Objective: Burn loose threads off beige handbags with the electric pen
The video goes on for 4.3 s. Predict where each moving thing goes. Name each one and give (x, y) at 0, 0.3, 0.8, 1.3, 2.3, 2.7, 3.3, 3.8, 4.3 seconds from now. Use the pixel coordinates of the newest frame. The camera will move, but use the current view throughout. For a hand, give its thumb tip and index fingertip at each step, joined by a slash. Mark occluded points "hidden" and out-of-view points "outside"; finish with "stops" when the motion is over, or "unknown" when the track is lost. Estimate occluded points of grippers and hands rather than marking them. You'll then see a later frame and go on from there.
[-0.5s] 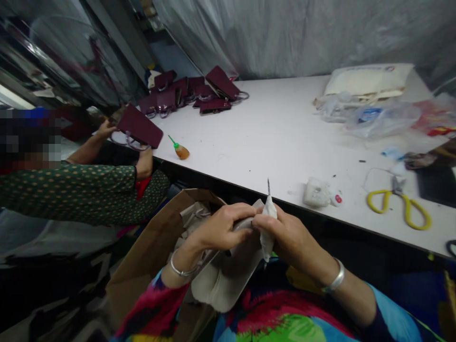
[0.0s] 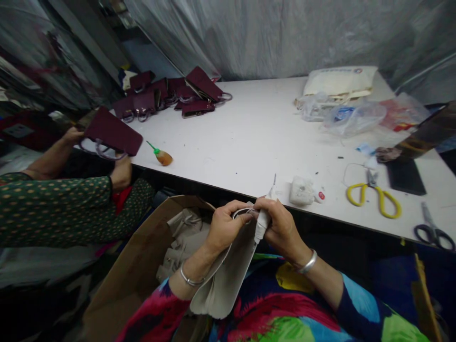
beige handbag: (227, 268) (208, 251) (277, 263) (284, 251) (283, 256) (287, 262) (293, 262) (274, 253) (271, 252)
white electric pen: (263, 219) (304, 237) (367, 217) (348, 209) (348, 209) (340, 210) (334, 209) (352, 211) (334, 211)
left hand: (254, 215)/(254, 212) (209, 194)/(206, 194) (291, 214)/(287, 216) (298, 216)/(293, 219) (298, 220)/(294, 222) (301, 226)/(298, 228) (308, 230)/(304, 234) (289, 216)/(284, 218) (288, 214)/(281, 216)
right hand: (257, 215)/(254, 209) (283, 225)/(281, 208) (339, 202)/(334, 202) (325, 197)/(323, 197) (321, 203)/(319, 209) (315, 207)/(314, 215) (314, 207)/(318, 220) (326, 196)/(324, 200) (313, 196)/(312, 198)

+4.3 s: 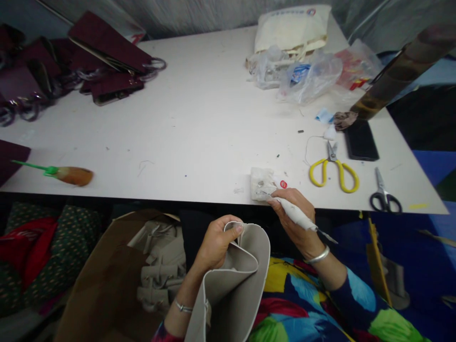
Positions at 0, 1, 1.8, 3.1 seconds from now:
beige handbag: (231, 287) (229, 295) (230, 301) outside
white electric pen: (296, 215) (284, 210) (294, 244) (261, 259)
left hand: (247, 227)/(242, 226) (247, 232)/(242, 232) (243, 231)/(238, 231) (243, 259)/(235, 244)
right hand: (271, 200)/(271, 201) (257, 215)/(258, 221) (263, 235)/(255, 222) (237, 252)/(239, 252)

